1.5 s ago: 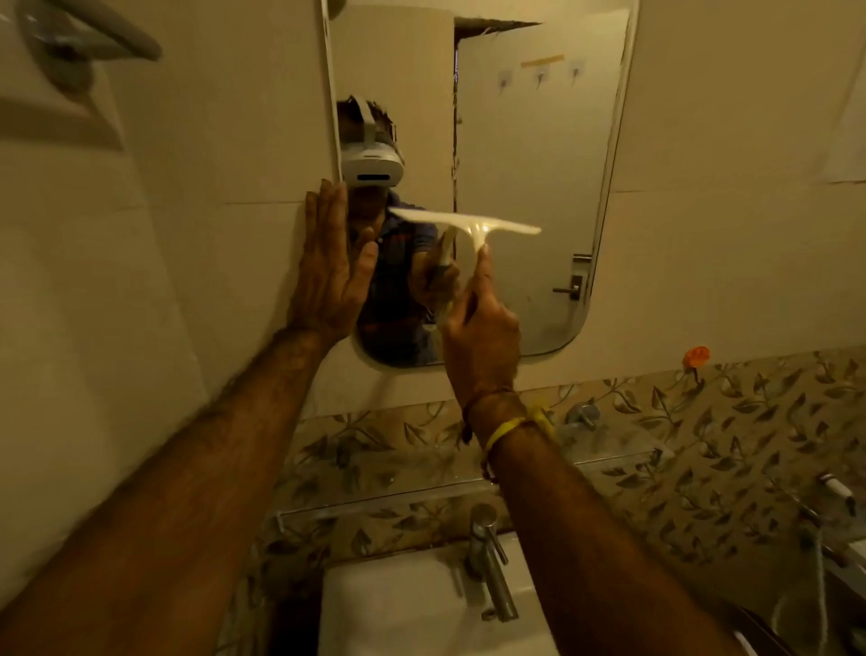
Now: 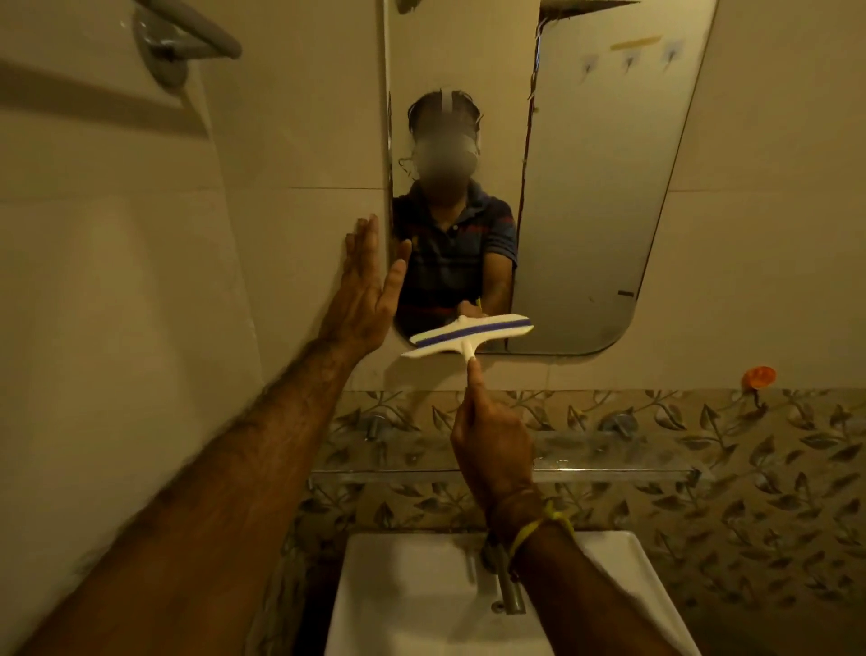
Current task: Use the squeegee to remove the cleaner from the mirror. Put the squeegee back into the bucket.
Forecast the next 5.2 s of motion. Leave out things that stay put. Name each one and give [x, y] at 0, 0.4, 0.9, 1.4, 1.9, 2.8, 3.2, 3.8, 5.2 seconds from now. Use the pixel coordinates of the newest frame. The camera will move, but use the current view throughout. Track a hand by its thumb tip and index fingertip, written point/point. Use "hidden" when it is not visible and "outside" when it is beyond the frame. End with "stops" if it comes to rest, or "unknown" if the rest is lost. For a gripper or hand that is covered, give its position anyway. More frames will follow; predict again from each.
white squeegee with blue blade: [468, 341] [425, 119] [470, 345] outside [531, 319] [533, 330] [545, 355] [787, 547] outside
left hand: [398, 261]/[370, 217] [358, 197]/[323, 160] [399, 219]/[354, 172] [440, 121]/[373, 87] [448, 165]/[386, 120] [447, 291]/[412, 246] [467, 361]/[439, 307] [655, 638]/[640, 587] outside/[673, 631]
right hand: [467, 400]/[482, 353] [430, 180]/[437, 123] [472, 406]/[485, 361] [508, 43]/outside [531, 383]/[549, 337] [525, 382]/[547, 344] [546, 392]/[560, 359] [779, 607]/[789, 614] outside

